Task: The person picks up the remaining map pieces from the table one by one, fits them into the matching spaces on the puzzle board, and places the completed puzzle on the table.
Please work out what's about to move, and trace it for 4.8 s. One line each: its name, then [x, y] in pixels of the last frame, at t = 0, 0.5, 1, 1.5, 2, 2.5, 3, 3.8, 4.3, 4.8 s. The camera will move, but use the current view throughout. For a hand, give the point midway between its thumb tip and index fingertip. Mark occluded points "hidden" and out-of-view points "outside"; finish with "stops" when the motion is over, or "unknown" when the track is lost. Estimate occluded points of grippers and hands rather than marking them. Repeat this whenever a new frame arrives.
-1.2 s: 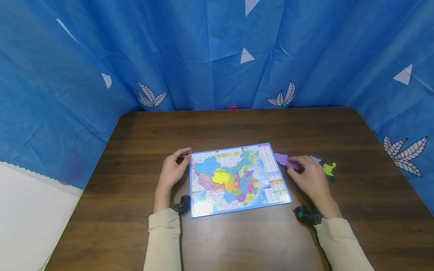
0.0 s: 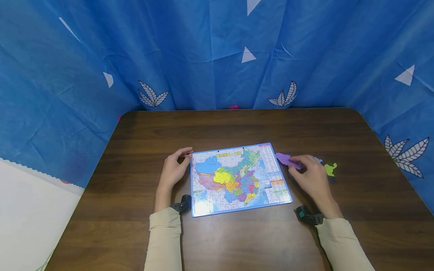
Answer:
large purple map piece: [288, 160] [284, 161] [284, 162] [284, 162] [283, 162] [284, 161] [280, 157] [255, 157] [241, 162] [227, 170]
right hand: [291, 165] [282, 168] [282, 167] [284, 166] [287, 165] [288, 165] [284, 163] [258, 164] [243, 170] [229, 177]

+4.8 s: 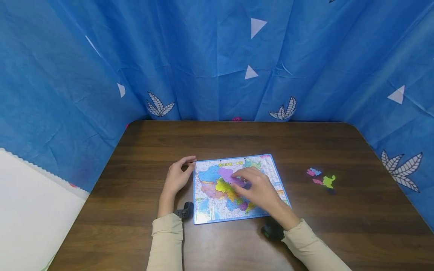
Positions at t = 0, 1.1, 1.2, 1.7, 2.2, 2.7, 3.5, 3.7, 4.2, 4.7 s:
large purple map piece: [229, 177] [212, 188] [212, 188] [211, 189] stops
right hand: [231, 184] [213, 195] [213, 195] [213, 197] [213, 198] [213, 198] [215, 198] stops

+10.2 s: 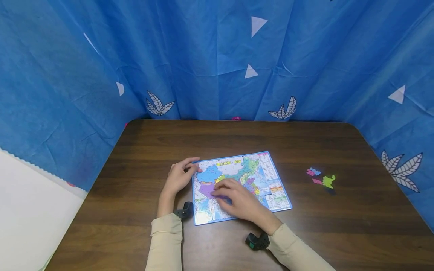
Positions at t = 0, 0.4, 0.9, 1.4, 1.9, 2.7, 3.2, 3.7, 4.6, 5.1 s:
right hand: [213, 200] [213, 200] [222, 197] [229, 194] [234, 191] [233, 193] [232, 194] [232, 196] [232, 194] [238, 193]

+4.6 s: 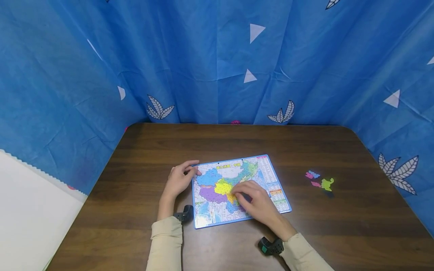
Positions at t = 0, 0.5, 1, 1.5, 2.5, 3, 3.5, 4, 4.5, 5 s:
right hand: [232, 196] [238, 195] [240, 194] [239, 195] [246, 191] [251, 188] [254, 187] [254, 187] [250, 192] [250, 192]

